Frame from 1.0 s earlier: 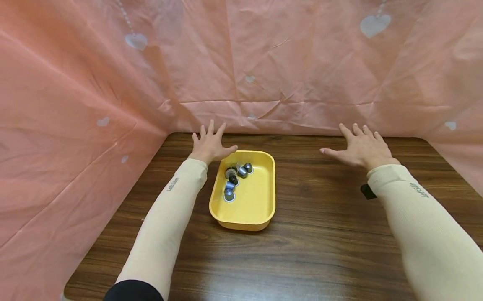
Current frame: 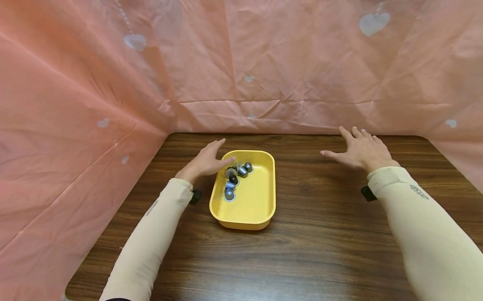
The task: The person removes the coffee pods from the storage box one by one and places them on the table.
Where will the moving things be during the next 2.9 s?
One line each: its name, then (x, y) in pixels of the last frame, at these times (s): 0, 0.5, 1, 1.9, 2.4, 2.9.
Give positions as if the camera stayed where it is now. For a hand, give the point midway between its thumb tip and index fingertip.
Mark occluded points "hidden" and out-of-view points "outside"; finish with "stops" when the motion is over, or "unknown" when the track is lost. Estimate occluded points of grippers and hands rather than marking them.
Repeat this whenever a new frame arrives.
left hand: (234, 148) (232, 160) (230, 169) (230, 180) (230, 182) (227, 186)
right hand: (336, 138) (335, 141) (329, 142) (325, 140) (318, 146) (313, 147)

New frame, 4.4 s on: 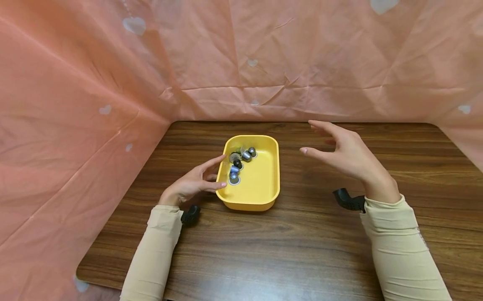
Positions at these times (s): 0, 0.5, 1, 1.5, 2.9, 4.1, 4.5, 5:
right hand: (309, 136) (279, 138) (262, 141) (253, 144) (238, 145) (238, 141) (238, 144) (242, 153)

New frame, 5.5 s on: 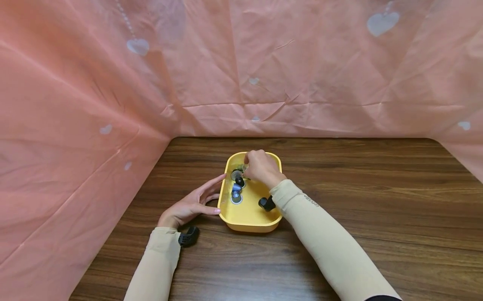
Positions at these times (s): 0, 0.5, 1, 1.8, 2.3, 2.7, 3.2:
gray coffee pod: hidden hidden (247, 174) (247, 173) (247, 169) (252, 161) (263, 156)
right hand: (250, 170) (254, 174) (254, 176) (252, 174) (252, 171) (256, 162) (264, 159)

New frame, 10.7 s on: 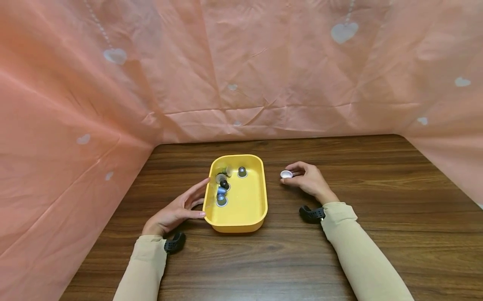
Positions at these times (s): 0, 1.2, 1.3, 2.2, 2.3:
right hand: (287, 175) (298, 142) (297, 141) (265, 144) (261, 145)

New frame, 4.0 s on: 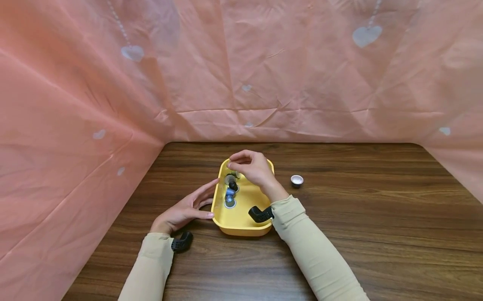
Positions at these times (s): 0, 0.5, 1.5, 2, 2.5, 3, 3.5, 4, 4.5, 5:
blue coffee pod: (230, 192) (230, 192) (230, 192) (228, 192) (228, 192) (228, 193) (228, 193) (227, 186) (226, 184) (227, 178)
right hand: (233, 163) (229, 186) (229, 192) (230, 194) (230, 194) (230, 195) (230, 194) (229, 187) (229, 186) (230, 180)

